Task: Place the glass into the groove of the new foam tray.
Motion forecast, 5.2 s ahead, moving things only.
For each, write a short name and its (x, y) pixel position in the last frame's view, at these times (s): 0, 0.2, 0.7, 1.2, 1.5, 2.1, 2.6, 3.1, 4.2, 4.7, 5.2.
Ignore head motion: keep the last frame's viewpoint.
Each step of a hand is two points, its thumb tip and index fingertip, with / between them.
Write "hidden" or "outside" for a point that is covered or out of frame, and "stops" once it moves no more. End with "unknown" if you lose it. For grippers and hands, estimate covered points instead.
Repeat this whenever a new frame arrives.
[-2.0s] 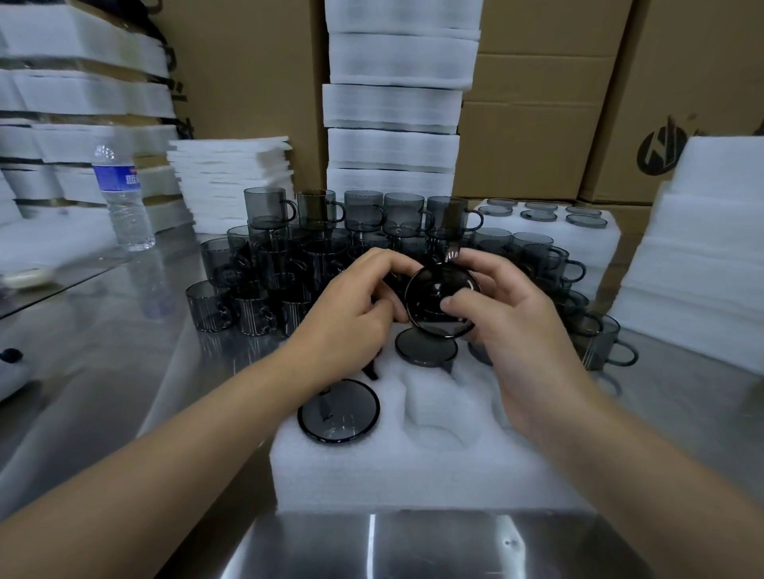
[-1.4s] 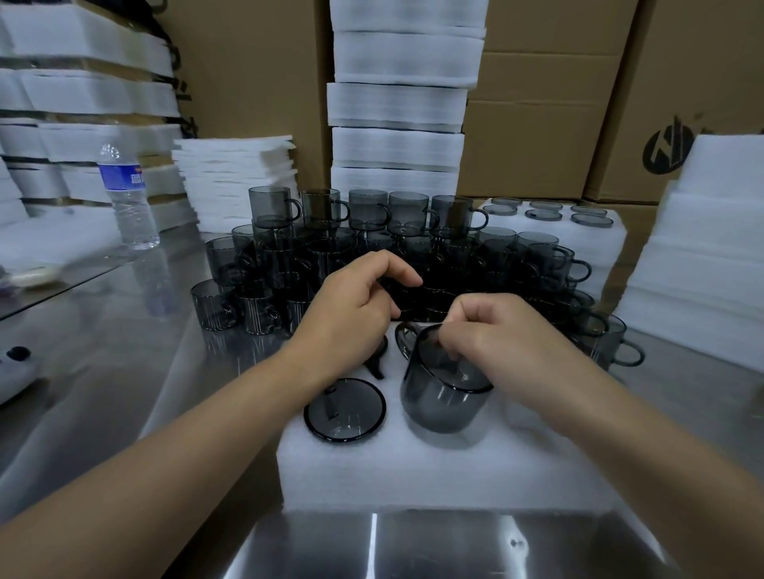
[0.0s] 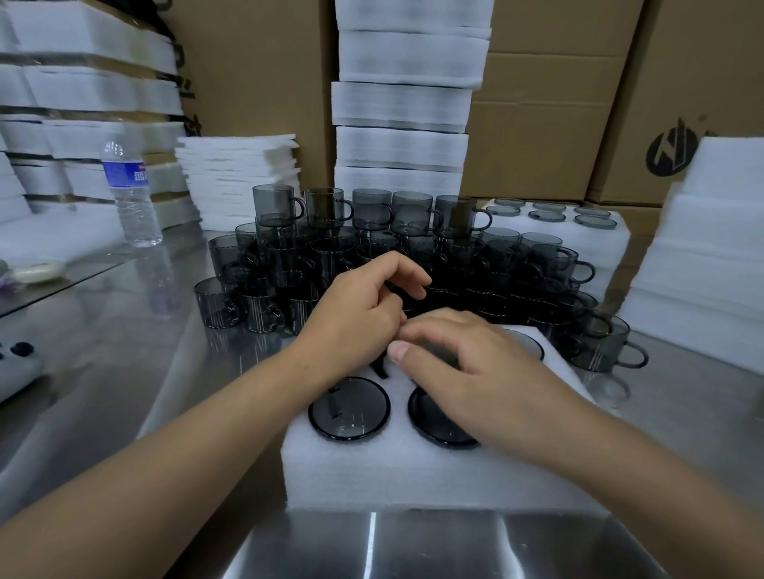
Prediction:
smoky glass mug: (443, 418) (425, 401) (421, 412) (423, 407) (449, 414) stops
smoky glass mug: (457, 216) (457, 216) (457, 216) (457, 216) (457, 216) (451, 216) (472, 189) (439, 270) (440, 290) stops
left hand: (383, 300)/(431, 284) (387, 299)/(433, 286) (403, 315)/(440, 325) (411, 317)/(441, 330) (416, 321)/(443, 332) (416, 324)/(437, 335) (416, 321)/(438, 334) (449, 317)/(445, 276) (460, 334)/(448, 270) (451, 332)/(442, 266) (440, 335)/(441, 269)
right hand: (390, 341)/(376, 356) (366, 387)/(357, 352) (360, 410)/(349, 344) (357, 405)/(342, 374) (415, 242)/(442, 279) (451, 210)/(460, 200) (478, 181)/(479, 173) (457, 292)/(453, 281) (454, 328)/(451, 253) (450, 326)/(450, 252) (423, 328)/(446, 243)

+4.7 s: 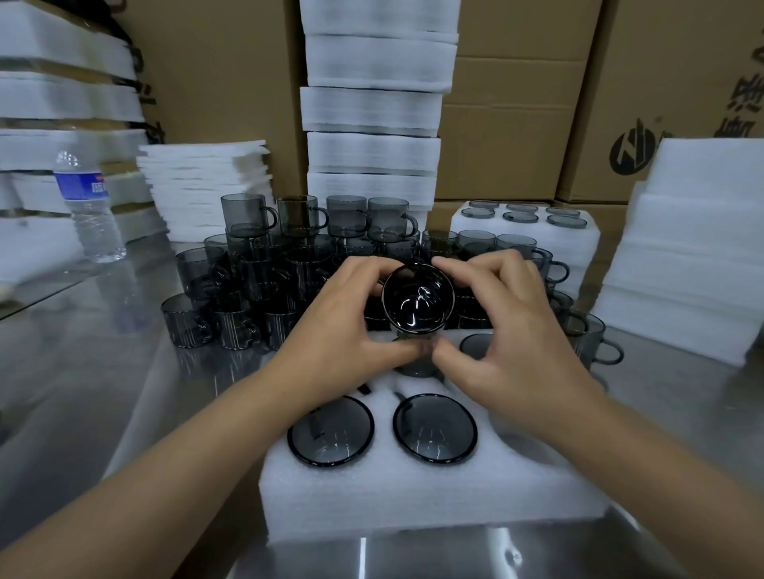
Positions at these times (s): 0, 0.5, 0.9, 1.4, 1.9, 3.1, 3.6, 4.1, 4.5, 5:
smoky glass mug: (418, 298) (417, 302) (432, 304) (441, 305) (443, 306) (541, 405) (536, 420) stops
left hand: (432, 342)/(420, 274) (421, 346)/(420, 277) (435, 349)/(432, 275) (428, 349)/(433, 282) (432, 353)/(429, 286) (425, 343)/(430, 336) (427, 342)/(432, 336) (415, 344)/(427, 338) (407, 351)/(425, 340) (408, 349)/(424, 342)
right hand: (431, 336)/(427, 260) (403, 340)/(423, 250) (403, 342)/(428, 263) (417, 343)/(428, 257) (407, 348)/(424, 255) (598, 440)/(493, 370) (504, 281)/(445, 292) (411, 380)/(385, 310) (403, 393)/(382, 319) (396, 401)/(381, 321)

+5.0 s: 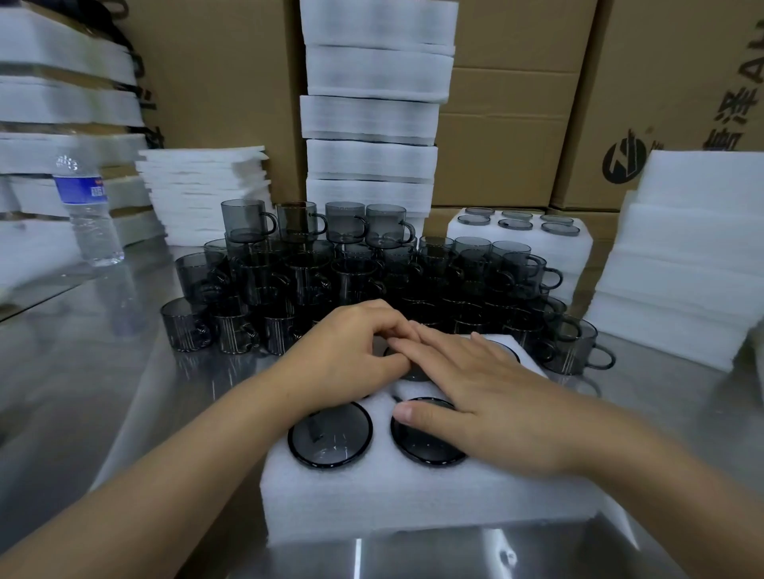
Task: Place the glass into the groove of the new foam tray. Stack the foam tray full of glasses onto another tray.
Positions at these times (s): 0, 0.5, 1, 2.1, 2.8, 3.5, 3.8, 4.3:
smoky glass mug: (427, 433) (427, 433) (440, 420) (543, 155) (524, 185) stops
smoky glass mug: (530, 423) (530, 423) (529, 421) (588, 165) (566, 190) (572, 188) stops
white foam tray filled with mugs: (429, 441) (429, 441) (435, 433) (539, 161) (526, 196) stops
white grooved foam tray: (704, 181) (704, 181) (704, 181) (704, 181) (704, 181) (724, 168) (733, 130) (479, 338)
left hand: (405, 354)/(422, 347) (409, 378)/(364, 398) (367, 492)/(348, 451) (484, 152)/(476, 153) (464, 199)/(481, 184) (500, 226)/(517, 211) (462, 201)/(479, 170) (371, 307)/(394, 285)
right hand: (394, 405)/(380, 326) (461, 407)/(459, 404) (537, 541)/(545, 472) (579, 202)/(585, 172) (559, 224)/(554, 171) (621, 175)/(669, 142) (667, 139)/(674, 117) (614, 416)/(615, 393)

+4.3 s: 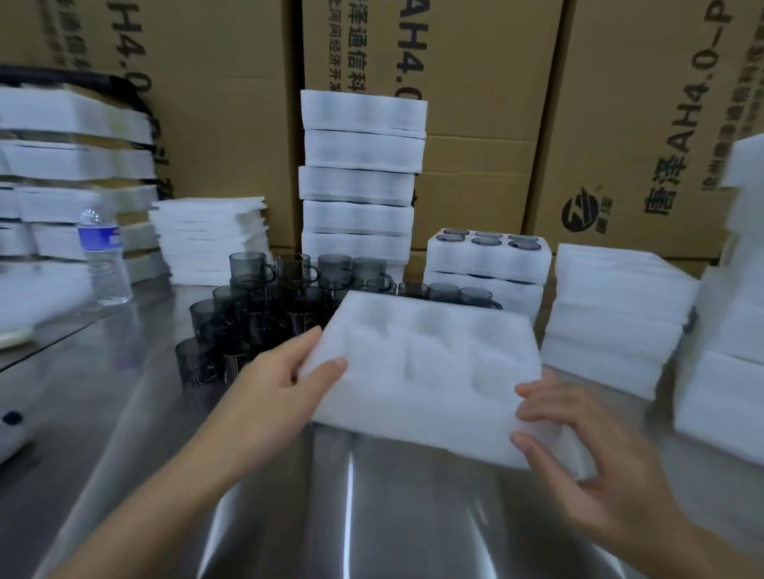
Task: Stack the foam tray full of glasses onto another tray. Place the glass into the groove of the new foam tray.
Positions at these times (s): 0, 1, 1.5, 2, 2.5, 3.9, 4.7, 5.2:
white grooved foam tray: (427, 376) (405, 441) stops
smoky glass mug: (337, 327) (337, 327) (337, 327) (343, 327) (368, 326) (375, 325) (376, 328) (363, 341)
left hand: (351, 354)/(366, 339) (411, 396)/(428, 365) (402, 392)/(418, 376) (402, 391)/(415, 385) (401, 394)/(413, 389) (364, 334)/(371, 323) (365, 337)/(373, 326) (371, 339)/(370, 328)
right hand: (519, 432)/(519, 416) (483, 467)/(480, 456) (399, 330)/(391, 332) (362, 334)/(352, 317) (380, 319)/(381, 320) (377, 346)/(390, 295) (380, 349)/(386, 299) (380, 342)/(382, 313)

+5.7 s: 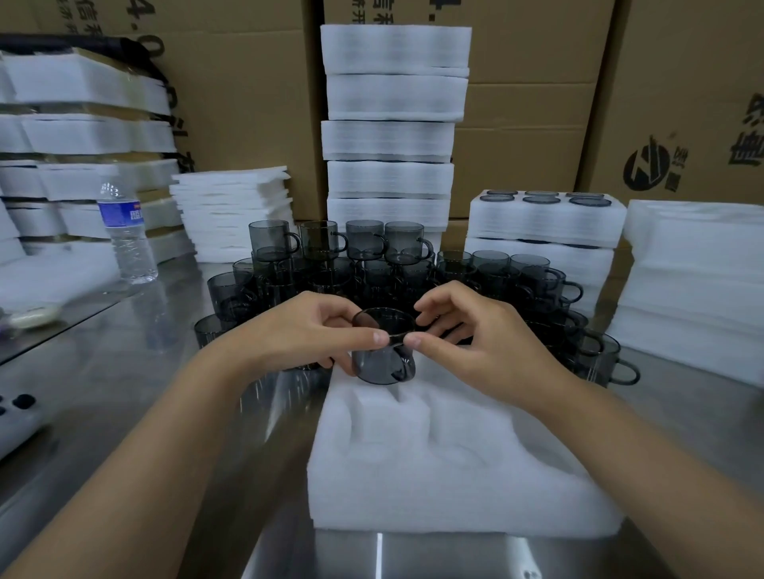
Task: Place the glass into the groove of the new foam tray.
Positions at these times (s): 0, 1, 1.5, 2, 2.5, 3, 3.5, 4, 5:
smoky glass mug: (383, 345) (374, 350) (376, 359) (378, 365) (389, 373) stops
left hand: (390, 337)/(384, 334) (380, 360)/(371, 337) (405, 307)/(412, 301) (387, 341)/(426, 319) (415, 356)/(423, 329) (439, 379)/(428, 331) (452, 396)/(432, 329) (447, 370)/(439, 345) (355, 322)/(333, 258)
right hand: (403, 338)/(413, 312) (399, 348)/(404, 324) (406, 332)/(404, 325) (415, 320)/(410, 325) (411, 323)/(407, 328) (406, 327)/(403, 332) (406, 329)/(402, 335) (412, 322)/(408, 332) (421, 316)/(416, 337)

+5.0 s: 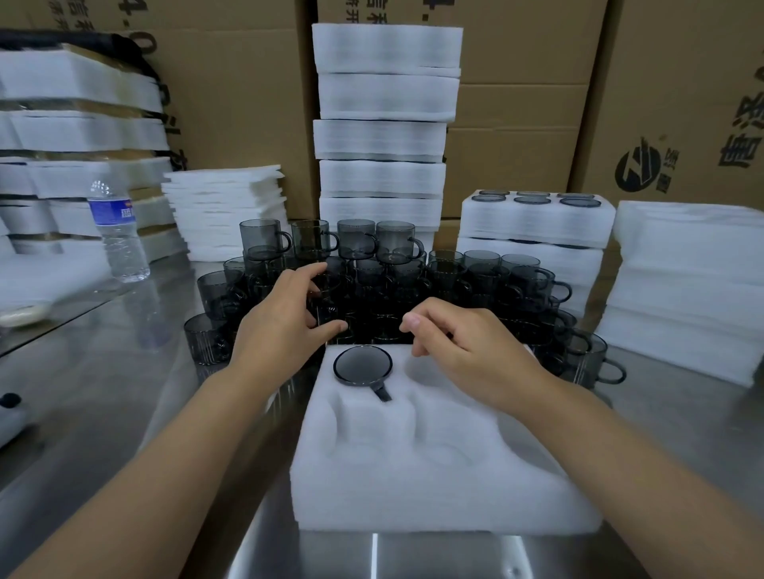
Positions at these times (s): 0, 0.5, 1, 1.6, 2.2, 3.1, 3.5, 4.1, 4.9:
smoky glass mug: (326, 293) (379, 274) (408, 315) (410, 302) (410, 304) (410, 306) (409, 306) (429, 334) (433, 350)
left hand: (345, 321)/(323, 258) (395, 318)/(390, 265) (416, 352)/(424, 304) (420, 362)/(385, 252) (425, 368)/(399, 265) (429, 371)/(403, 267) (431, 373)/(406, 268) (428, 352)/(422, 302) (428, 361)/(430, 329)
right hand: (408, 316)/(404, 336) (445, 273)/(428, 293) (434, 282)/(428, 289) (433, 285)/(436, 273) (431, 287)/(430, 274) (435, 288)/(429, 276) (436, 288)/(428, 277) (447, 285)/(438, 291) (444, 298)/(437, 320)

